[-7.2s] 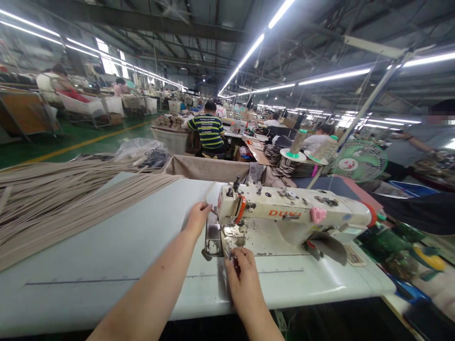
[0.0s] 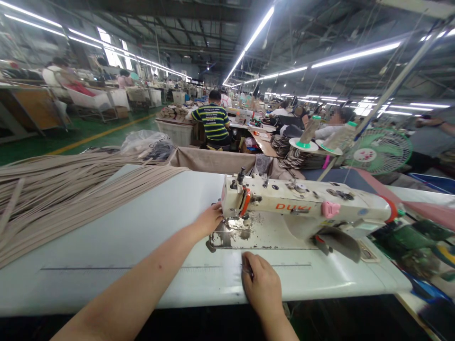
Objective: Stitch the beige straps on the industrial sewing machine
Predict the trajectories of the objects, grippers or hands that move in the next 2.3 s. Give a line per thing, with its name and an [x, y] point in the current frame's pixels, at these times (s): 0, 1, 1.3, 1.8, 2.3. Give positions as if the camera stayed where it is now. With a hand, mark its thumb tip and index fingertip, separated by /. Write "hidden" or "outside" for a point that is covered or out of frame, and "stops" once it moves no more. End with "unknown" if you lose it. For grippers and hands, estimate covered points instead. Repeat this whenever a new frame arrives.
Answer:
small thread snips: [249, 269] [247, 269] [247, 270] [247, 272] [264, 282]
beige strap: hidden [200, 195] [202, 195] [206, 201] [176, 239]
right hand: [251, 266]/[244, 256] [251, 267]/[244, 257] [251, 268]/[244, 257] [251, 270]/[244, 261] [258, 273]/[252, 265]

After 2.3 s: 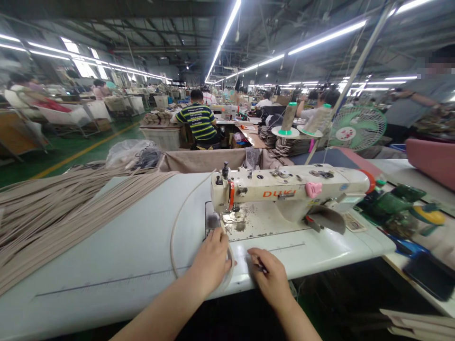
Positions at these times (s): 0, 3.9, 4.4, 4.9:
beige strap: [172, 242] [229, 253] [232, 259] [227, 240]
left hand: [230, 260]/[229, 242] [216, 248]/[231, 238] [217, 248]/[232, 239] [221, 247]/[230, 243]

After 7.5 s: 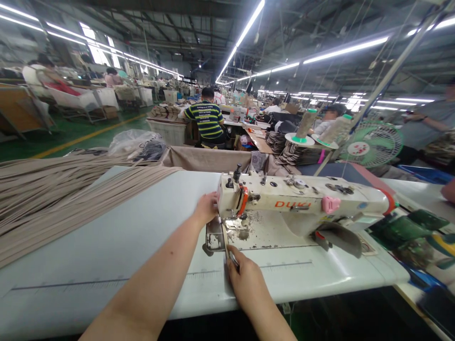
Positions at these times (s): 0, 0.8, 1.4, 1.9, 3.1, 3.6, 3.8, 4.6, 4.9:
small thread snips: [234, 260] [239, 258] [208, 256] [195, 250] hidden hidden hidden [230, 267] [244, 267]
beige strap: [218, 184] [202, 183] [170, 205] [158, 211] hidden hidden hidden hidden hidden
beige strap: [226, 244] [227, 243] [221, 230] [221, 230] [223, 232] [224, 234] [224, 237] [225, 245] [228, 256]
left hand: [219, 208]/[224, 199] [208, 203]/[206, 206] [181, 239]/[180, 237] [165, 257]/[165, 254] unknown
right hand: [231, 259]/[226, 245] [234, 254]/[231, 246] [204, 240]/[198, 252] [192, 239]/[189, 253] [230, 261]/[228, 243] [231, 263]/[227, 242] [231, 265]/[227, 243] [232, 270]/[229, 247] [239, 262]/[235, 247]

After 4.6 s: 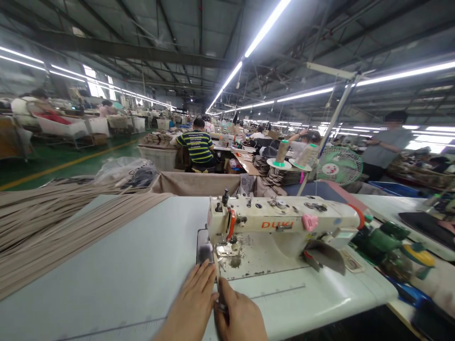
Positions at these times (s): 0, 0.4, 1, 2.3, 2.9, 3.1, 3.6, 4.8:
small thread snips: [221, 301] [237, 299] stops
beige strap: [215, 275] [218, 287] [218, 297] [209, 232] [209, 222] [209, 221] [208, 212] [186, 222]
left hand: [211, 288]/[217, 267] [217, 293]/[217, 268] [217, 294]/[218, 267] [216, 280]/[218, 258] [213, 271]/[217, 255] [208, 257]/[214, 250] [213, 238]/[220, 232] [207, 261]/[207, 264]
right hand: [224, 306]/[220, 278] [231, 294]/[226, 276] [242, 296]/[233, 283] [240, 294]/[233, 283] [241, 296]/[233, 284] stops

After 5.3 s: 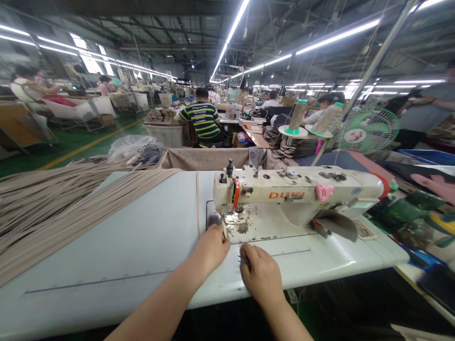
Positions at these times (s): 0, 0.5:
beige strap: [197, 201] [182, 231]
left hand: [225, 237]/[226, 235] [227, 259]/[227, 232]

